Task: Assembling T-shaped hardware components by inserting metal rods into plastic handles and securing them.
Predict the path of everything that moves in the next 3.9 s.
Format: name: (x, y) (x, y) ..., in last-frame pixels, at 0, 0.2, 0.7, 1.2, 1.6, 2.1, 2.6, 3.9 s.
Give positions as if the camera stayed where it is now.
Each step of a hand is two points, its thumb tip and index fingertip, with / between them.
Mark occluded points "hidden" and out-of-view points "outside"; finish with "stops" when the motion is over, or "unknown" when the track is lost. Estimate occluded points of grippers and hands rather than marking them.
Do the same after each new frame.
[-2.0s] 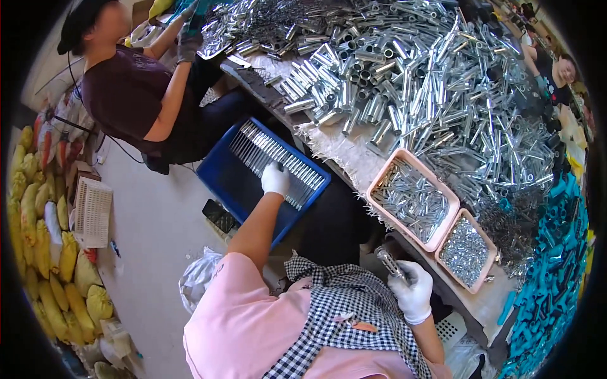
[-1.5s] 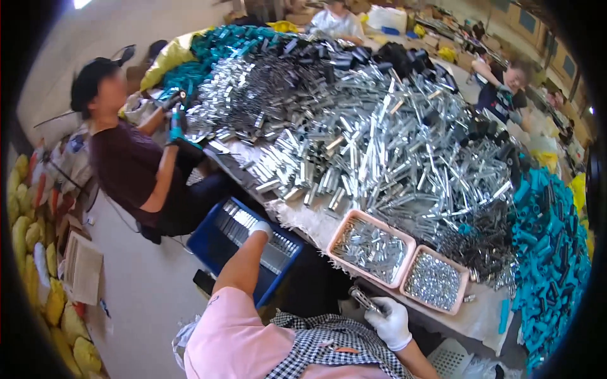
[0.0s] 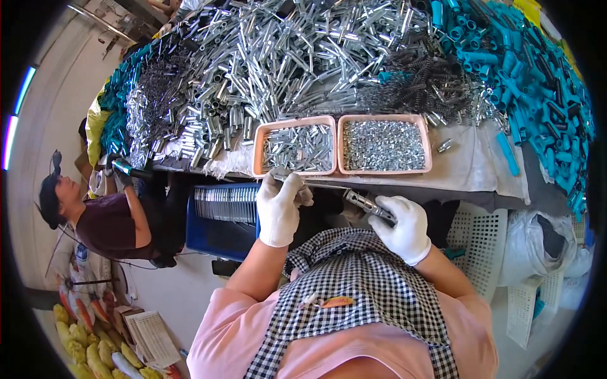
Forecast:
slotted metal cylinder body: (368, 205) (371, 206) (372, 210) (370, 210) (378, 207) (424, 202) (492, 209) (375, 216)
thin metal rod: (309, 185) (312, 184) (321, 188) (331, 195) hidden hidden hidden hidden
teal plastic sleeve: (507, 153) (507, 153) (507, 153) (507, 153) (507, 153) (507, 153) (512, 167) (334, 203)
left hand: (294, 175)/(292, 177) (298, 172)/(301, 177) (287, 166)/(296, 173) (315, 181)/(326, 189) (346, 186)/(355, 201) (405, 175)/(407, 178) (517, 162)/(525, 149) (321, 206)/(321, 195)
right hand: (372, 218)/(380, 202) (374, 218)/(381, 200) (376, 223)/(383, 203) (374, 222)/(381, 203) (382, 222)/(391, 204) (419, 218)/(429, 199) (485, 218)/(494, 212) (366, 226)/(367, 207)

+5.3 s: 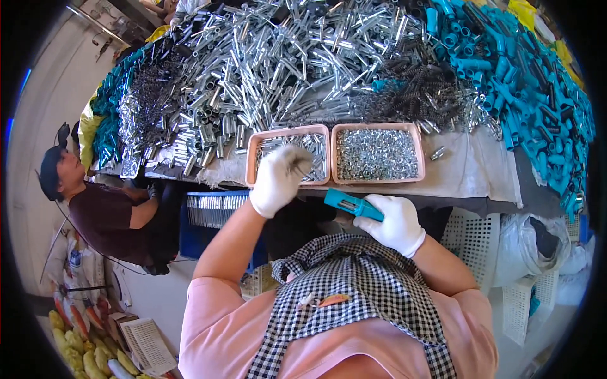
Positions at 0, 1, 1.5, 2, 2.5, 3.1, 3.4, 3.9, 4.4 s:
slotted metal cylinder body: hidden (389, 231) hidden hidden hidden hidden hidden (424, 232) (415, 227)
teal plastic sleeve: (354, 206) (362, 226) (392, 195) (389, 185) (391, 182) (389, 206) (387, 222) (409, 186) (394, 192)
left hand: (309, 163)/(310, 158) (355, 243)/(351, 214) (345, 171)/(343, 169) (362, 162)/(355, 163) (359, 168)/(358, 162) (370, 210)/(375, 193) (362, 226)/(373, 207) (371, 166)/(367, 168) (381, 188)/(381, 178)
right hand: (356, 222)/(367, 212) (377, 243)/(377, 204) (405, 223)/(406, 196) (400, 215)/(404, 189) (400, 211)/(405, 185) (392, 224)/(390, 191) (390, 238)/(384, 194) (415, 212)/(413, 179) (407, 198)/(389, 185)

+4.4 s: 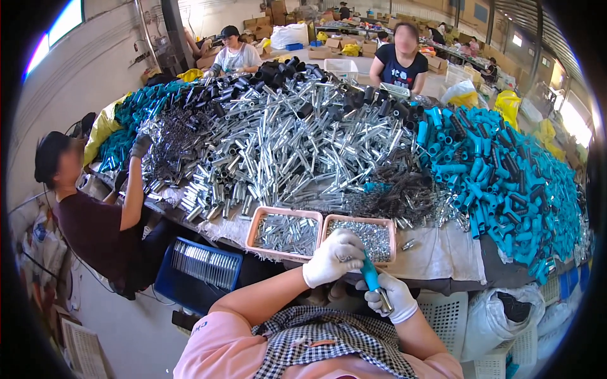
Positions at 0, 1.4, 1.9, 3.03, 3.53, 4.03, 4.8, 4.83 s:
slotted metal cylinder body: (384, 299) hidden (389, 278) hidden hidden hidden hidden hidden
teal plastic sleeve: (369, 272) (374, 248) (376, 243) (329, 304) (328, 302) (337, 267) (343, 261) (344, 261)
black plastic collar tube: hidden hidden (306, 110) (334, 275) (337, 271) (332, 276) (356, 288) (356, 286)
left hand: (359, 266)/(360, 258) (341, 206)/(329, 190) (314, 115)/(309, 110) (338, 284)/(342, 286) (347, 288)/(346, 287) (341, 292)/(337, 283) (355, 303)/(351, 286) (353, 302)/(351, 284)
right hand: (379, 276)/(365, 266) (377, 266)/(371, 248) (393, 254)/(372, 252) (391, 266)/(390, 253) (428, 221)/(435, 207) (436, 214)/(440, 207) (375, 292)/(375, 275) (371, 293)/(372, 271)

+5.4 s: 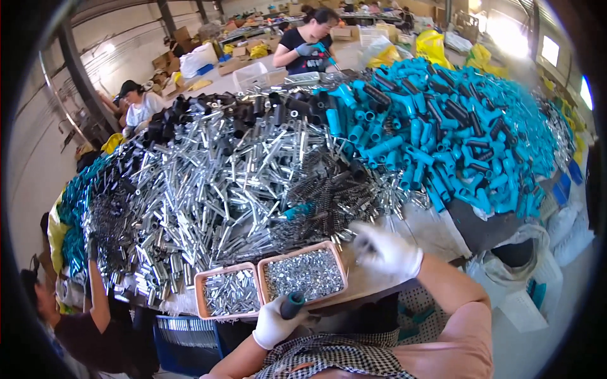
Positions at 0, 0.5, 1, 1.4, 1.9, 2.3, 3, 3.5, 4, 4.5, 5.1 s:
slotted metal cylinder body: hidden hidden hidden hidden hidden hidden (223, 350) (256, 374) (227, 335) hidden hidden
teal plastic sleeve: (297, 298) (285, 301) (288, 299) (295, 303) hidden hidden hidden (269, 369) hidden hidden hidden
black plastic collar tube: (292, 305) (282, 308) (286, 307) (289, 311) (266, 331) (277, 334) (277, 338) (298, 357) (280, 329) (268, 311) (286, 322)
teal and black T-shaped handle: hidden hidden (412, 133) (366, 252) (331, 317) (328, 323) (337, 326) (328, 340) (325, 332) (295, 289) (309, 314)
left hand: (307, 314)/(296, 307) (302, 319)/(292, 313) (305, 319)/(292, 314) (301, 323)/(291, 313) (272, 339)/(260, 328) (274, 342)/(264, 332) (270, 347)/(264, 335) (295, 378)/(294, 369) (269, 335)/(265, 326) (277, 332)/(272, 325) (287, 338)/(283, 331)
right hand: (357, 258)/(352, 227) (433, 128)/(448, 113) (415, 150)/(416, 135) (368, 264)/(359, 245) (346, 320)/(323, 298) (328, 336)/(316, 313) (335, 340)/(322, 317) (329, 358)/(312, 360) (304, 332)/(296, 329) (310, 320)/(294, 297) (327, 310)/(312, 293)

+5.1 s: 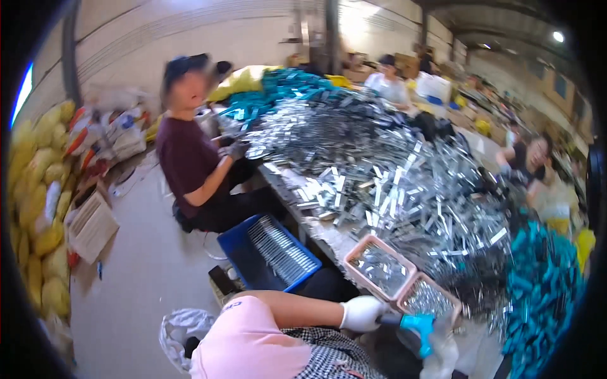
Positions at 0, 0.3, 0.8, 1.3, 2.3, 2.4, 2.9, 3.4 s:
black plastic collar tube: (390, 320) (369, 350) (389, 320) (392, 312) hidden hidden hidden hidden
teal and black T-shaped handle: (420, 328) (396, 356) (397, 348) (389, 341) hidden hidden hidden hidden
metal nozzle tube: hidden hidden hidden hidden hidden (402, 341) (391, 348) (388, 348)
left hand: (375, 330)/(378, 323) (361, 346)/(366, 338) (371, 314)/(383, 307) (403, 257)/(401, 274) (387, 339)/(388, 343) (389, 345)/(392, 348) (379, 354)/(383, 353) (380, 353)/(384, 351)
right hand: (444, 332)/(445, 315) (413, 342)/(426, 320) (399, 348)/(400, 339) (385, 346)/(396, 324) (430, 337)/(435, 328) (408, 349)/(409, 341) (383, 353)/(392, 331) (382, 357)/(391, 342)

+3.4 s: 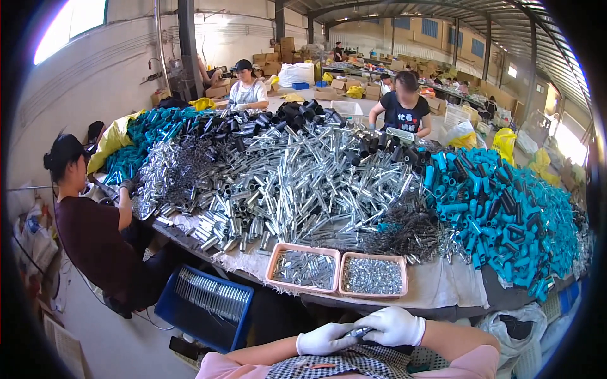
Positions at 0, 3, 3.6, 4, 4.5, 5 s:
black plastic collar tube: hidden (288, 329) (292, 324) (287, 322) (281, 318) (344, 322)
teal and black T-shaped handle: hidden (260, 317) (261, 307) (259, 306) (256, 305) (372, 326)
metal nozzle tube: (360, 332) (355, 338) (362, 336) (341, 335) (346, 327) (306, 316)
left hand: (356, 340)/(359, 334) (342, 346)/(335, 338) (342, 341)/(340, 333) (338, 346)/(337, 336) (332, 334)/(328, 323) (327, 310)/(337, 312)
right hand: (360, 342)/(358, 326) (357, 330)/(359, 341) (357, 331)/(369, 343) (346, 342)/(355, 334) (347, 313)/(351, 335) (369, 330)/(360, 324)

